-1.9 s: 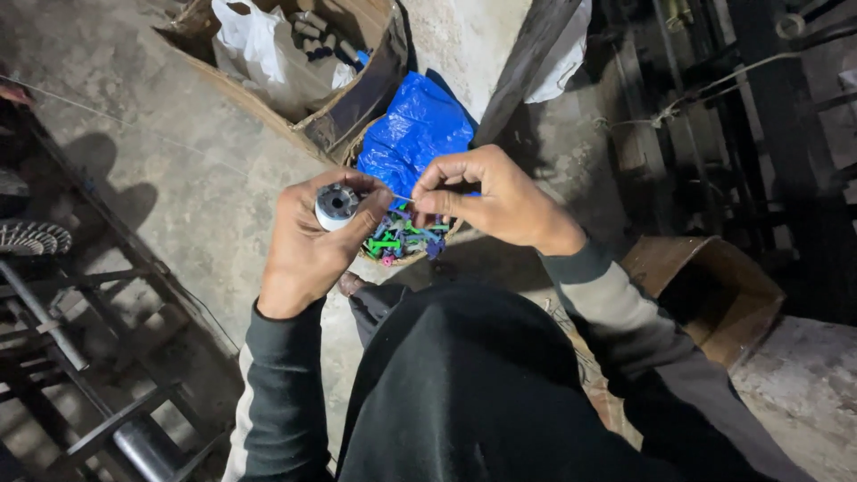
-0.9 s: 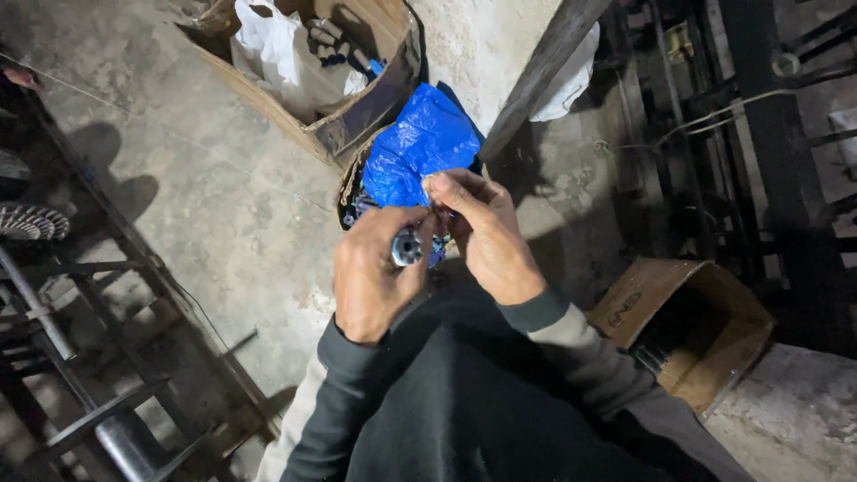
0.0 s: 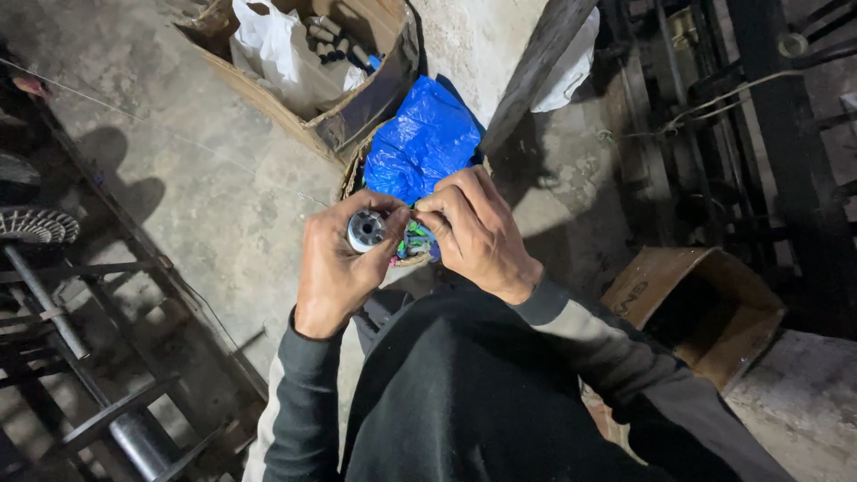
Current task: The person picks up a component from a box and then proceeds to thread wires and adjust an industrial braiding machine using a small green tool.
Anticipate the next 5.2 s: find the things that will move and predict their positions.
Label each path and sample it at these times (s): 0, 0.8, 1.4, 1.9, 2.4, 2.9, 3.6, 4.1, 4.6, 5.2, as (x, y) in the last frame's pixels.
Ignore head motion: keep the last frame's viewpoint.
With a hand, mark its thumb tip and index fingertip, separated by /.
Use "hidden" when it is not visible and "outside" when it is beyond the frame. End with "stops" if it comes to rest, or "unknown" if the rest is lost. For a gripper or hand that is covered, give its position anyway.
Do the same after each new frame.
white thread bobbin: (366, 230) (334, 231) (275, 252) (270, 290) (234, 245) (283, 355) outside outside outside outside
left hand: (406, 211)/(408, 214) (388, 210)/(388, 213) (302, 216)/(289, 213) (291, 272)/(275, 261) (185, 261)/(192, 235) (245, 369)/(235, 329) outside unknown
right hand: (418, 208)/(422, 211) (432, 205)/(437, 210) (397, 178)/(395, 187) (408, 205)/(415, 211) (322, 225)/(327, 229) (282, 243)/(286, 246) (259, 309)/(255, 314) (367, 244)/(375, 253) (508, 167)/(490, 171) (123, 330)/(147, 332)

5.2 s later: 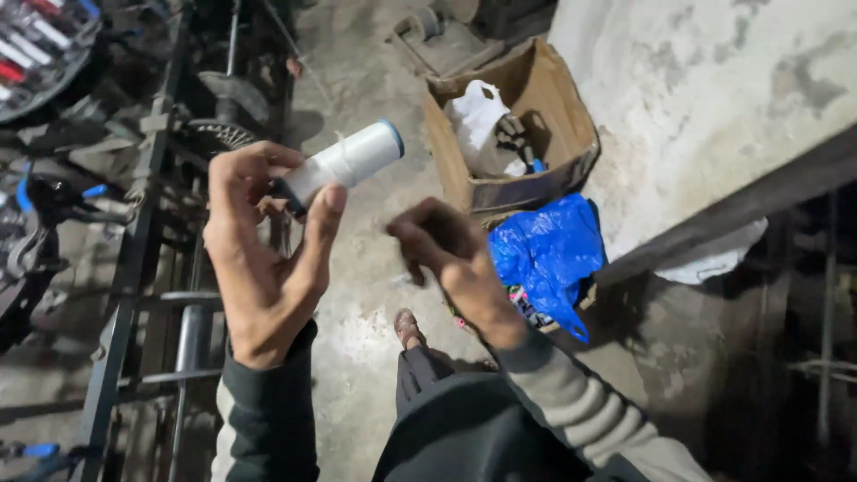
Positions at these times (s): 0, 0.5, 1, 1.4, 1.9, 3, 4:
white thread bobbin: (340, 166) (427, 276) (334, 205) (366, 294) (303, 235) (186, 159) (185, 6)
left hand: (334, 188)/(298, 167) (395, 262)/(397, 232) (344, 224)/(333, 218) (333, 274)/(329, 269) (303, 244)/(297, 248) (158, 140)/(167, 144) outside
right hand: (395, 229)/(397, 240) (438, 189)/(437, 200) (402, 260)/(407, 270) (387, 234)/(394, 248) (361, 256)/(372, 268) (235, 172)/(246, 181) outside/(210, 1)

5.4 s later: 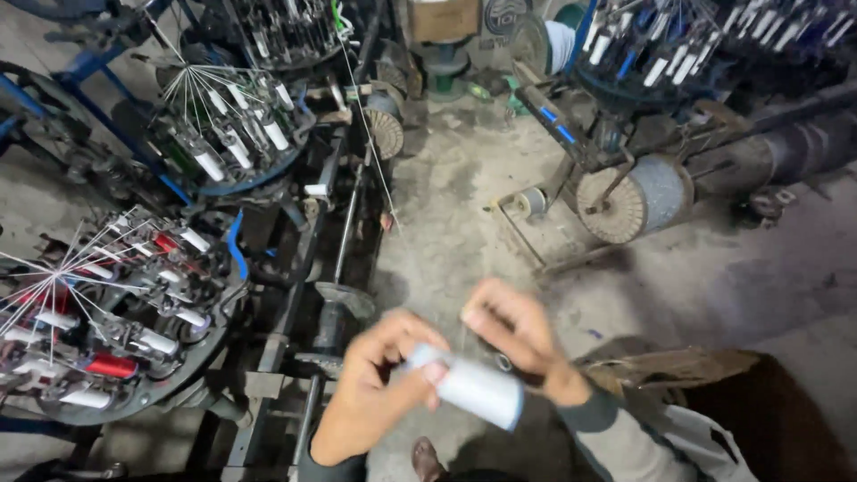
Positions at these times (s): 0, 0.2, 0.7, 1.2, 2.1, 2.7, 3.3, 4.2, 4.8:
white thread bobbin: (463, 386) (405, 308) (360, 238) (416, 156) (446, 104) (428, 85) (387, 2) outside outside
left hand: (428, 349)/(426, 340) (399, 303)/(384, 304) (366, 249)/(356, 249) (413, 162)/(406, 168) (452, 108)/(447, 114) (426, 89)/(420, 89) (383, 2)/(379, 10) outside outside
right hand: (483, 366)/(476, 322) (447, 324)/(449, 337) (403, 285)/(410, 300) (449, 196)/(452, 210) (501, 136)/(501, 152) (470, 97)/(474, 114) (416, 28)/(410, 39) outside outside

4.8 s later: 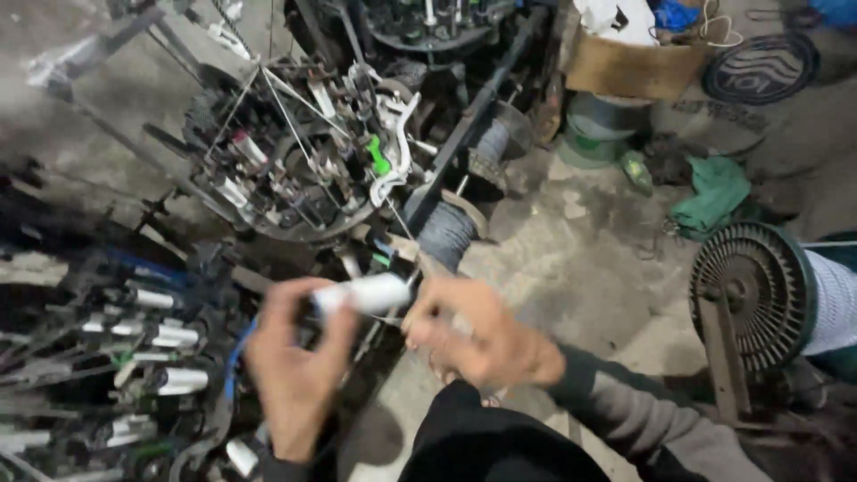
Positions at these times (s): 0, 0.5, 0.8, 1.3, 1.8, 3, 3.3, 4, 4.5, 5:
white thread bobbin: (362, 296) (352, 223) (380, 209) (416, 177) (414, 195) (409, 159) (408, 168) (394, 161) (400, 156) (405, 168)
empty green plastic bobbin: (378, 155) (378, 155) (378, 155) (378, 155) (378, 155) (378, 155) (378, 155) (378, 155) (378, 155) (364, 107)
left hand: (341, 304)/(334, 299) (326, 201)/(337, 206) (362, 197)/(356, 196) (394, 175)/(397, 175) (415, 188)/(407, 200) (409, 159)/(407, 163) (409, 165)/(404, 178) (400, 175)/(414, 168) (394, 163)/(420, 163) (401, 173)/(404, 187)
right hand: (412, 324)/(411, 331) (377, 181)/(382, 197) (369, 163)/(373, 165) (409, 159)/(410, 160) (425, 188)/(423, 189) (375, 132)/(361, 110) (367, 147)/(358, 136) (431, 161)/(419, 156) (399, 103)/(393, 101) (360, 92)/(354, 87)

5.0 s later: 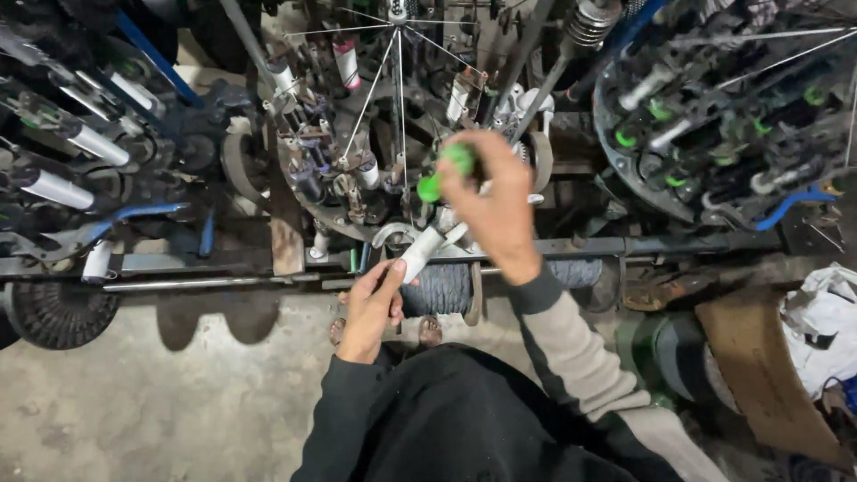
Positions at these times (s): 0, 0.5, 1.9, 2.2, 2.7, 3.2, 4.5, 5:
white thread bobbin: (419, 253) (442, 223) (424, 192) (411, 199) (413, 208) (418, 213) (414, 203) (414, 201)
empty green plastic bobbin: (446, 171) (481, 242) (442, 209) (425, 206) (452, 224) (450, 232) (429, 303) (437, 305)
left hand: (402, 259)/(404, 261) (433, 248)/(442, 244) (433, 253)/(428, 217) (434, 255)/(429, 220) (435, 272)/(421, 244) (425, 266)/(407, 225) (425, 215)/(392, 202) (425, 214)/(393, 201)
right hand: (445, 165)/(450, 151) (442, 231)/(458, 220) (430, 210)/(437, 180) (407, 210)/(407, 176) (408, 222)/(414, 192) (415, 223)/(425, 196) (422, 252)/(419, 266) (429, 264)/(427, 270)

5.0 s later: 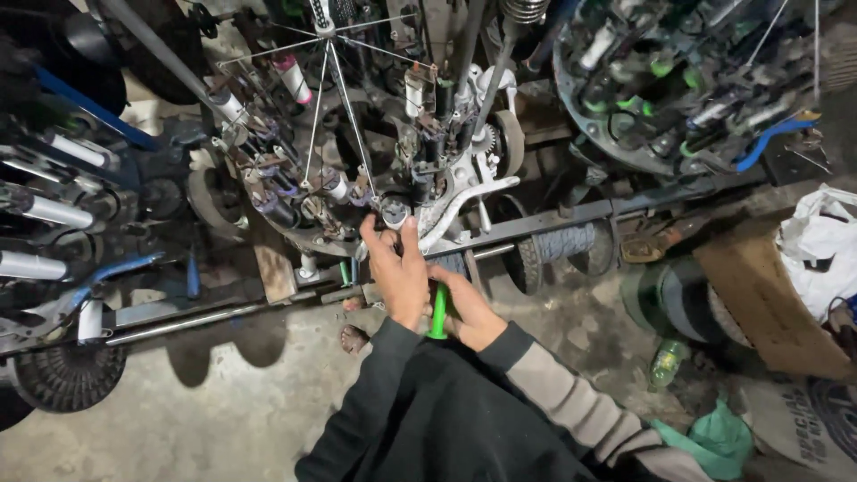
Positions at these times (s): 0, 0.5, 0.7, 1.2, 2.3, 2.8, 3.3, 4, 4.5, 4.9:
empty green plastic bobbin: (438, 311) (468, 294) (482, 276) (452, 256) (412, 209) (471, 218) (492, 301) (459, 272) (445, 277) (443, 258)
left hand: (408, 224)/(374, 216) (403, 225)/(374, 218) (402, 227)/(375, 220) (408, 229)/(375, 219) (401, 232)/(379, 221) (404, 237)/(375, 225) (328, 254)/(403, 243) (393, 262)/(409, 248) (401, 262)/(399, 258) (403, 257)/(403, 252)
right hand: (422, 271)/(422, 277) (434, 271)/(431, 261) (453, 251)/(445, 241) (419, 250)/(428, 239) (371, 198)/(386, 196) (424, 212)/(440, 212) (397, 317)/(402, 281) (415, 266)/(415, 248) (409, 263)/(401, 241) (397, 240)/(403, 229)

